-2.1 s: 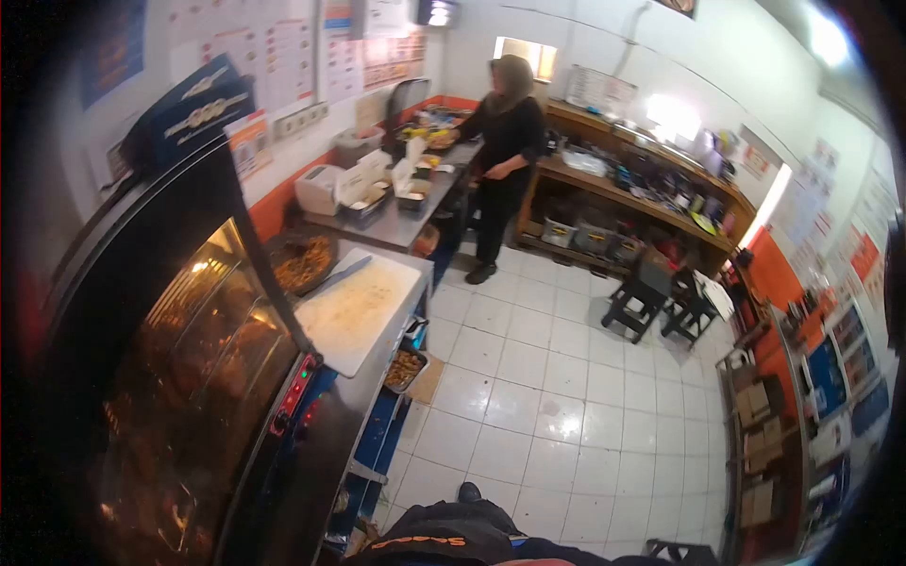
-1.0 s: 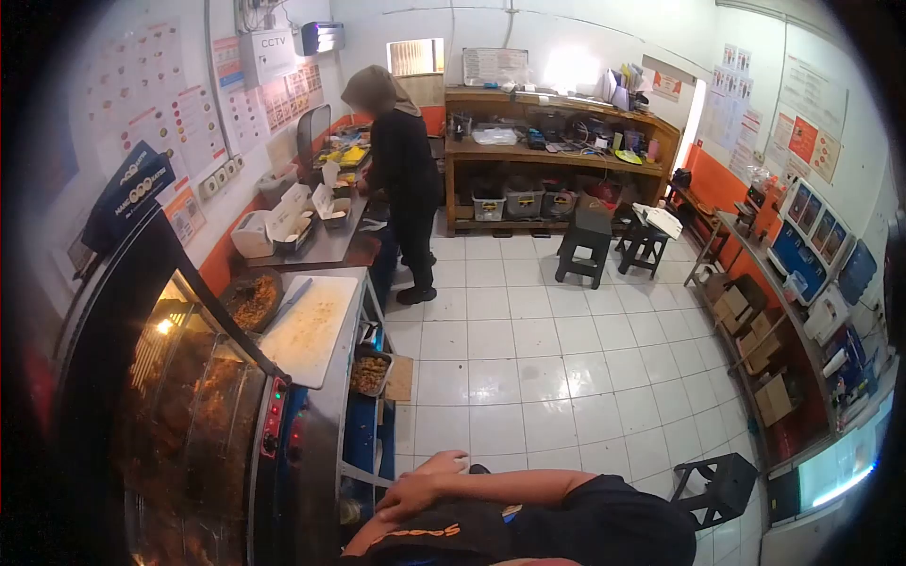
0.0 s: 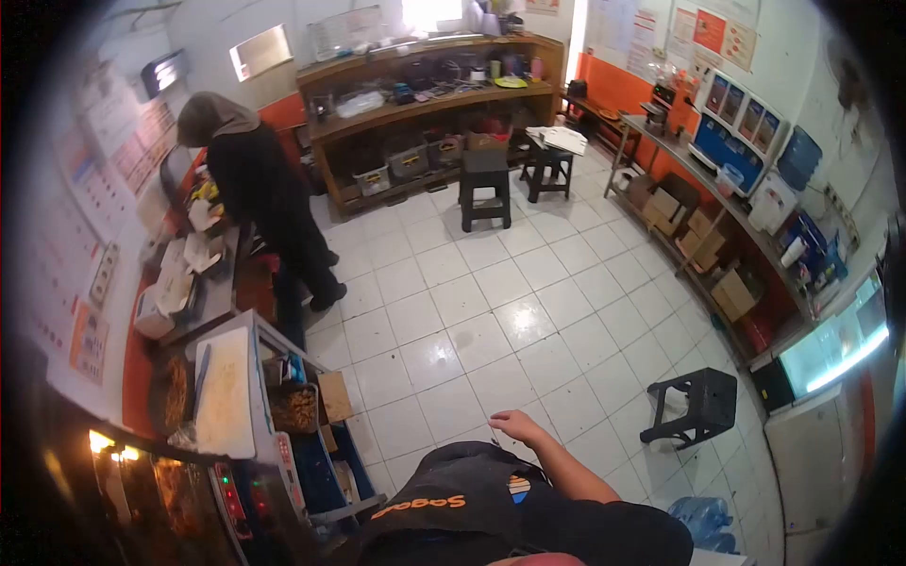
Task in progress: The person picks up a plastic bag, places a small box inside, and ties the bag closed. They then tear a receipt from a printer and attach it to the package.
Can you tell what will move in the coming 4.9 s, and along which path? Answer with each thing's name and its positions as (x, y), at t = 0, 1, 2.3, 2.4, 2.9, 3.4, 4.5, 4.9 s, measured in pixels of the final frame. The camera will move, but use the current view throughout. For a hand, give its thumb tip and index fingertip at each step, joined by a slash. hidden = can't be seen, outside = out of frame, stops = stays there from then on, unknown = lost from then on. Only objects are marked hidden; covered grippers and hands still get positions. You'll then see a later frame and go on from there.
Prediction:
left hand: (388, 511)/(386, 510) (449, 234)/(449, 235) (494, 53)/(501, 57) (482, 51)/(489, 56) (410, 28)/(411, 25) (376, 14)/(376, 9) (364, 103)/(361, 98) (364, 107)/(361, 104)
right hand: (488, 424)/(491, 421) (564, 373)/(559, 380) (487, 167)/(487, 170) (485, 160)/(484, 163) (473, 156)/(471, 157) (464, 104)/(464, 108) (456, 99)/(461, 106) (417, 119)/(417, 125)

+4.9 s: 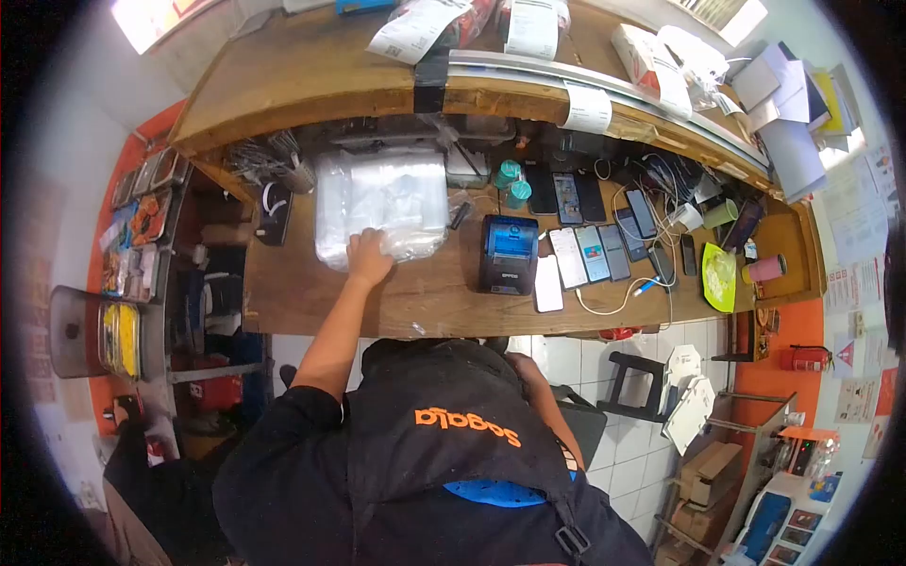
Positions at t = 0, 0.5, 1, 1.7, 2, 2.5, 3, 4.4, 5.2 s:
clear plastic bag: hidden hidden hidden hidden hidden hidden (379, 202) (384, 212) (449, 230)
left hand: (386, 256)/(383, 234) (385, 258)/(381, 235) (387, 257)/(380, 234) (353, 219)/(349, 215) (371, 233)/(370, 229) (366, 233)/(365, 232) (368, 187)/(366, 197) (380, 195)/(379, 196) (435, 260)/(414, 224)
right hand: (509, 348)/(502, 354) (468, 370)/(460, 360) (529, 400)/(525, 400) (562, 358)/(562, 354) (559, 347)/(559, 341) (559, 345)/(558, 341) (528, 279)/(529, 273) (508, 300)/(508, 292) (467, 236)/(457, 233)

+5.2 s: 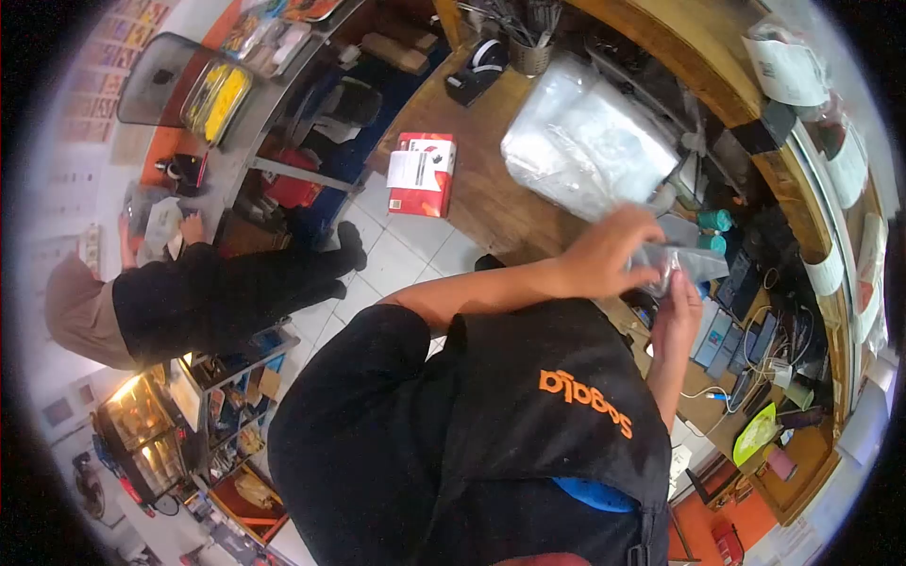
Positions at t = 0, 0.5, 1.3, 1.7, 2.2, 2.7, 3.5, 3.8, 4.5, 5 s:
clear plastic bag: (677, 263) (686, 268) (735, 320) (707, 327) (722, 318) (663, 331) (668, 302) (649, 244) (656, 273) (638, 250)
left hand: (653, 288)/(663, 238) (629, 230)/(636, 231) (695, 253)/(714, 248) (634, 237)/(635, 241) (707, 342)/(703, 346) (644, 290)/(637, 301) (581, 231)/(568, 225) (512, 174)/(519, 159) (634, 239)/(637, 226) (604, 224)/(605, 216)
right hand: (681, 277)/(669, 259) (737, 314)/(724, 293) (780, 388)/(779, 347) (759, 389)/(762, 364) (712, 355)/(701, 344) (686, 345)/(697, 342) (727, 318)/(734, 307) (738, 282)/(743, 265) (747, 287)/(763, 256) (839, 165)/(868, 172)

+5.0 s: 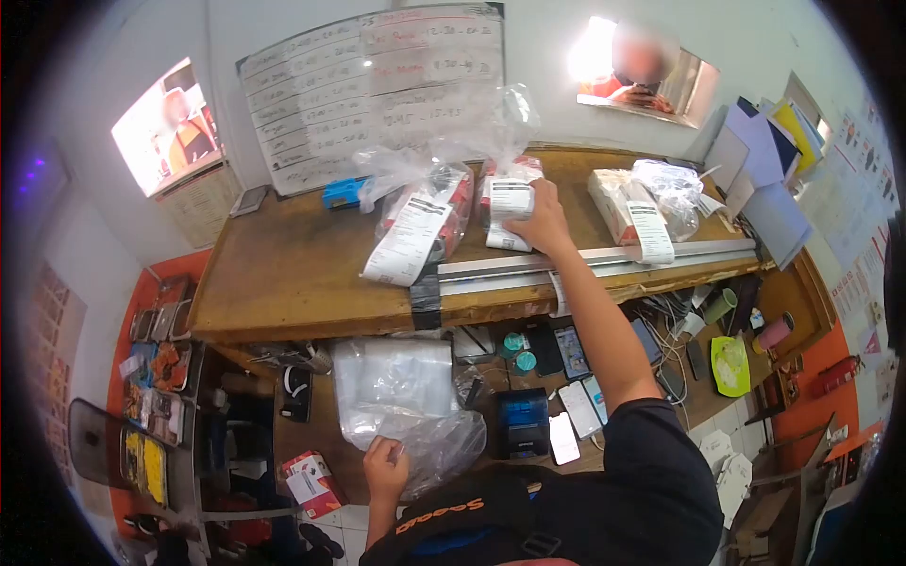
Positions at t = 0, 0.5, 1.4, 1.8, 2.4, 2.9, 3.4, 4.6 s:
clear plastic bag: (436, 447) (452, 435) (453, 410) (422, 367) (417, 372) (420, 382) (417, 379) (412, 391)
left hand: (401, 454)/(398, 449) (413, 432)/(413, 424) (415, 404)/(420, 398) (376, 341)/(376, 342) (366, 343)/(368, 347) stops
right hand: (509, 223)/(532, 185) (513, 221)/(535, 185) (512, 219)/(534, 184) (513, 220)/(533, 184) (511, 220)/(531, 186) (512, 219)/(533, 185) (512, 220)/(532, 181) (529, 139)/(539, 144)

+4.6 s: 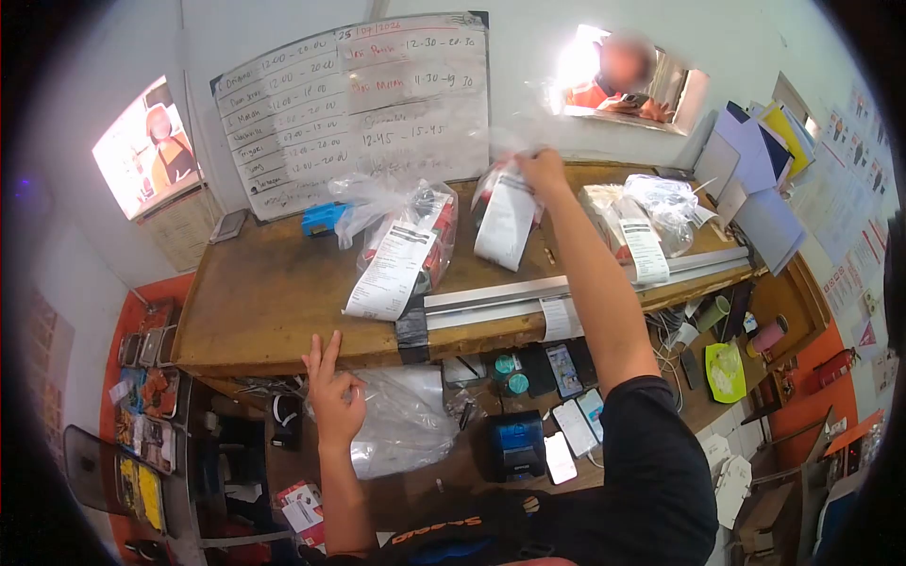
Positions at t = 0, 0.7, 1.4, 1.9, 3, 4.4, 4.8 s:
clear plastic bag: (403, 429) (405, 408) (337, 486) (358, 553) (315, 556) (401, 491) (413, 491)
small red and white box: (302, 514) (302, 514) (302, 514) (302, 514) (358, 487) (420, 484) (431, 468)
small bagged red box with receipt: (507, 202) (580, 167) hidden hidden hidden hidden hidden
left hand: (353, 386)/(356, 391) (357, 385)/(359, 387) (349, 488)/(344, 484) outside/(311, 564) outside/(275, 563) (379, 478)/(371, 485) (392, 483)/(392, 483)
right hand: (516, 157)/(526, 161) (601, 143)/(607, 144) (404, 486)/(399, 461) (377, 523)/(376, 517) (388, 505)/(359, 464) (445, 506)/(426, 469) (446, 496)/(447, 450)

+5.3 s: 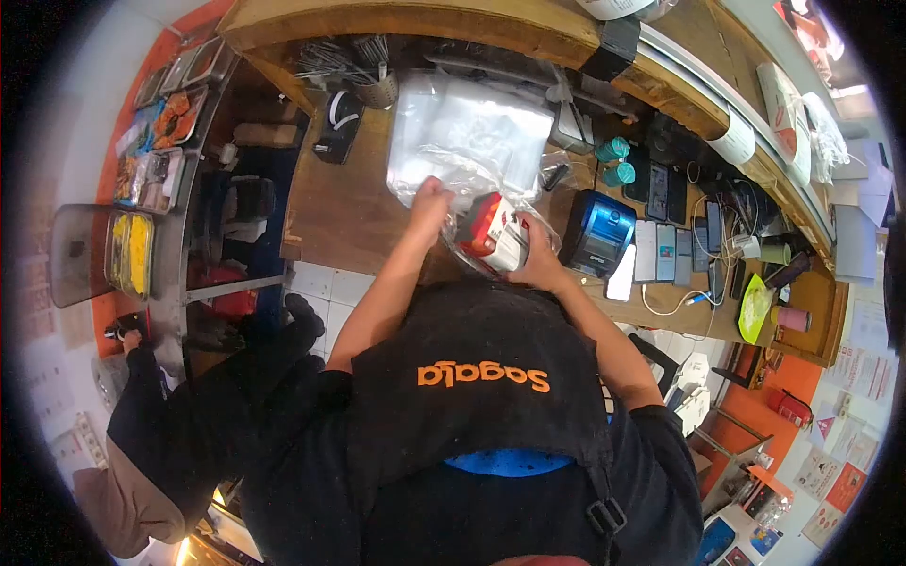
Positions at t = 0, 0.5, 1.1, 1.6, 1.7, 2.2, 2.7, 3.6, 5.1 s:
clear plastic bag: (474, 226) (490, 234) (485, 254) (477, 256) (474, 252) (471, 233) (469, 225) (482, 242) (501, 241)
small red and white box: (495, 233) (505, 250) (498, 255) (478, 256) (474, 255) (465, 250) (467, 241) (469, 257) (513, 254)
left hand: (457, 200)/(453, 197) (472, 217)/(468, 223) (442, 217)/(438, 212) (430, 215)/(434, 211) (422, 211)/(425, 205) (416, 212)/(409, 213) (410, 233)/(403, 237) (434, 244)/(413, 255) (449, 187)/(444, 209)
right hand: (507, 273)/(520, 213) (512, 285)/(514, 231) (545, 241)/(556, 237) (520, 254)/(519, 252) (529, 250)/(530, 248) (542, 223)/(540, 215) (537, 202)/(537, 192) (476, 242)/(455, 220) (521, 264)/(516, 250)

